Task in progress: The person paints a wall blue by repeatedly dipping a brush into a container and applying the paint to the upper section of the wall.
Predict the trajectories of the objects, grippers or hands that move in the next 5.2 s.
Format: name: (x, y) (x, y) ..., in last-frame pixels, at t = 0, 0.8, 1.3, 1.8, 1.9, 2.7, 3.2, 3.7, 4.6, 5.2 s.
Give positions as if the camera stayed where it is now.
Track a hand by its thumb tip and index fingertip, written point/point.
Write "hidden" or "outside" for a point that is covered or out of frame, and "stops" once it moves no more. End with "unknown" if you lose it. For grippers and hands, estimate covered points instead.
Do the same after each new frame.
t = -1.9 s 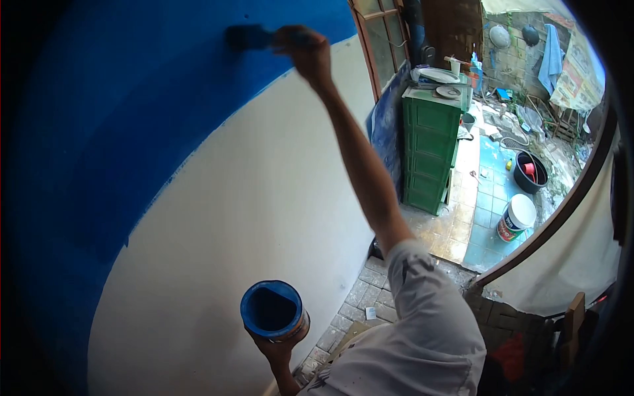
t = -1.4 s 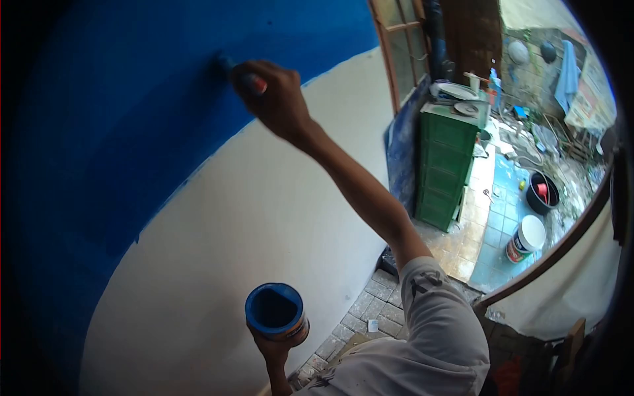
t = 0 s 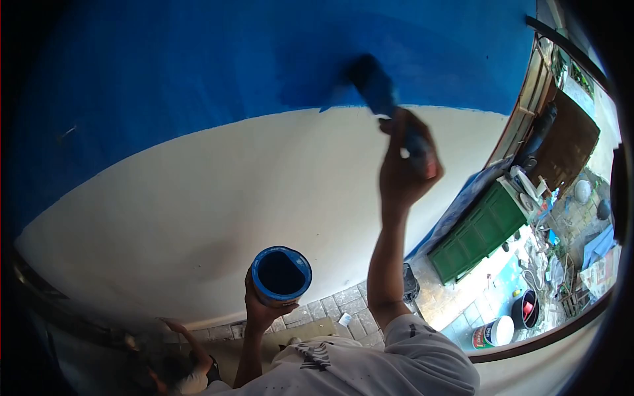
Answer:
blue paintbrush with red-tipped handle: (388, 107) (304, 278) (278, 283) (294, 278) (321, 263) (297, 262) (270, 285) (287, 287) (338, 224) (346, 92)
left hand: (298, 305)/(258, 266) (286, 306)/(258, 256) (284, 310)/(256, 261) (284, 308)/(253, 260) (282, 306)/(250, 257) (276, 300)/(241, 251) (279, 305)/(251, 255) (278, 315)/(259, 265) (282, 304)/(248, 250) (283, 302)/(250, 251)
right hand: (378, 125)/(383, 113) (308, 283)/(308, 273) (280, 290)/(277, 280) (298, 278)/(299, 272) (332, 258)/(329, 256) (310, 252)/(310, 252) (278, 291)/(268, 280) (292, 293)/(283, 287) (378, 208)/(366, 209) (386, 94)/(379, 85)

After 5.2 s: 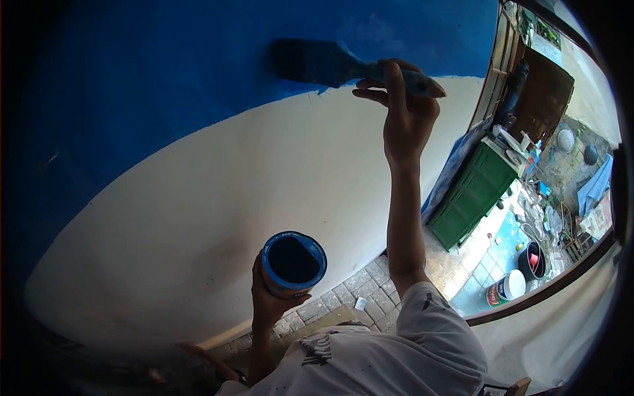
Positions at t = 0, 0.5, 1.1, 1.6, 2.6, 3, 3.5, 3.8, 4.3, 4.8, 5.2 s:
blue paintbrush with red-tipped handle: (352, 68) (355, 73) (343, 103) (326, 93) outside outside (467, 29) (488, 47) (488, 46) (490, 54) (481, 71)
open can of blue paint: (293, 264) (293, 263) (296, 266) (299, 268) (308, 268) (308, 265) (312, 263) (348, 246) (406, 218) (395, 221) (400, 221)
right hand: (394, 66)/(382, 59) (379, 72)/(377, 65) (345, 143)/(345, 124) (336, 137)/(334, 119) outside outside (481, 29)/(479, 29) (494, 45)/(494, 47) (495, 46)/(494, 45) (489, 53)/(490, 52) (489, 74)/(484, 72)

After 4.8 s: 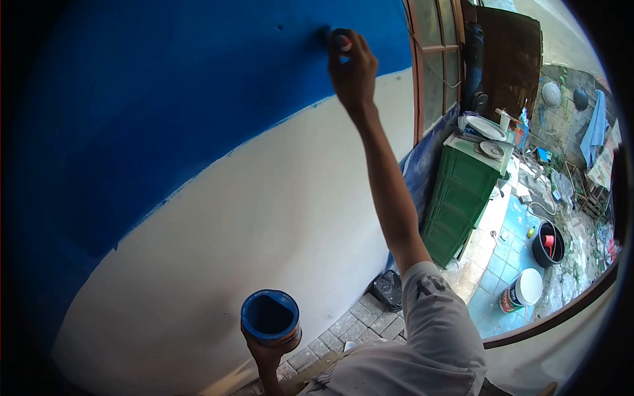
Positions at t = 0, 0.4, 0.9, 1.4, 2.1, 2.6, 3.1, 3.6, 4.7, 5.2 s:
blue paintbrush with red-tipped handle: (336, 40) (321, 84) (262, 237) (271, 336) (273, 340) (286, 300) (296, 270) (297, 278) (307, 276) (316, 263)
open can of blue paint: (270, 320) (274, 320) (264, 315) (259, 332) (261, 333) (262, 315) (265, 306) (266, 303) (269, 300) (271, 293)
left hand: (297, 340)/(250, 316) (302, 342)/(253, 320) (285, 338)/(231, 313) (272, 347)/(227, 323) (272, 351)/(234, 328) (282, 339)/(229, 309) (292, 332)/(231, 304) (292, 330)/(233, 300) (297, 328)/(239, 294) (295, 320)/(241, 288)
right hand: (332, 39)/(334, 36) (337, 79)/(333, 78) (278, 226)/(275, 217) (298, 344)/(275, 343) (298, 344)/(278, 346) (298, 304)/(290, 297) (313, 243)/(309, 249) (312, 264)/(309, 263) (321, 265)/(328, 264) (332, 254)/(338, 251)

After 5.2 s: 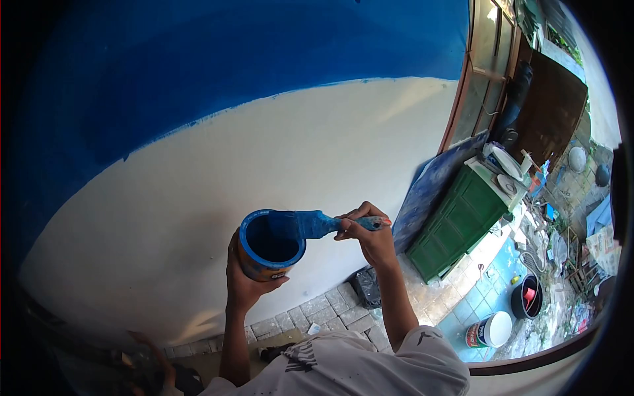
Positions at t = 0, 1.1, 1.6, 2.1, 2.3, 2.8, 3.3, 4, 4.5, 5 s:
blue paintbrush with red-tipped handle: (327, 225) (379, 61) (309, 85) (372, 76) (339, 54) (413, 40) (441, 60) (390, 36) (282, 33) (109, 104)
open can of blue paint: (270, 245) (273, 242) (280, 241) (280, 245) (280, 246) (278, 249) (280, 250) (286, 254) (275, 264) (242, 277)
left hand: (285, 279)/(243, 231) (291, 277)/(248, 229) (298, 277)/(257, 229) unknown
right hand: (345, 220)/(351, 220) (396, 67)/(398, 70) (320, 95)/(329, 96) (383, 86)/(384, 91) (352, 57)/(358, 61) (417, 43)/(420, 49) (443, 59)/(441, 66) (385, 43)/(386, 46) (286, 39)/(290, 44) (118, 112)/(124, 110)

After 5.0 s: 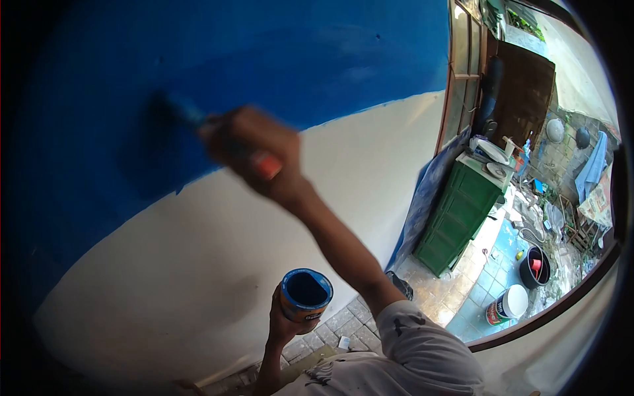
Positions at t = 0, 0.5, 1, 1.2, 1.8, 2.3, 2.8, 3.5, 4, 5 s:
blue paintbrush with red-tipped handle: (201, 123) (206, 97) (358, 56) (187, 86) (438, 66) (430, 61) (425, 72) (423, 83) (432, 72) (380, 58)
open can of blue paint: (305, 295) (275, 310) (283, 313) (294, 307) (322, 287) (382, 253) (395, 237) (377, 243) (366, 253) (300, 308)
left hand: (319, 322)/(285, 283) (293, 334)/(256, 300) (301, 337)/(264, 301) (311, 333)/(276, 295) (345, 309)/(307, 280) (400, 273)/(364, 248) (411, 258)/(380, 232) (397, 261)/(362, 241) (388, 269)/(347, 253) (328, 326)/(276, 308)
right hand: (216, 134)/(226, 131) (209, 120)/(204, 112) (352, 48)/(355, 55) (191, 113)/(188, 95) (441, 59)/(440, 67) (437, 56)/(434, 62) (427, 73)/(433, 78) (428, 81)/(426, 87) (433, 74)/(434, 78) (384, 55)/(386, 63)

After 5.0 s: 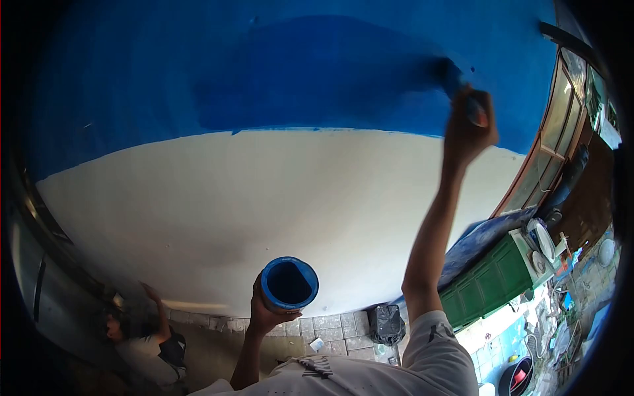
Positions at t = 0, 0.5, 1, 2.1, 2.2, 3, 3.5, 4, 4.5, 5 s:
blue paintbrush with red-tipped handle: (460, 87) (171, 102) (465, 97) (492, 114) (515, 123) (530, 112) (535, 122) (527, 120) (511, 106) (341, 48)
open can of blue paint: (288, 285) (250, 296) (237, 297) (338, 278) (357, 276) (401, 275) (407, 275) (397, 273) (389, 283) (333, 290)
left hand: (301, 315)/(268, 273) (265, 324)/(234, 285) (251, 325)/(223, 287) (350, 307)/(319, 269) (365, 304)/(340, 268) (410, 302)/(388, 267) (414, 301)/(394, 266) (405, 299)/(386, 266) (400, 306)/(377, 277) (348, 316)/(317, 283)
right hand: (464, 86)/(464, 95) (167, 103)/(167, 87) (471, 87)/(468, 97) (499, 116)/(501, 120) (520, 120)/(516, 124) (534, 108)/(530, 110) (537, 117)/(534, 121) (522, 118)/(526, 117) (515, 101)/(510, 101) (345, 48)/(350, 44)

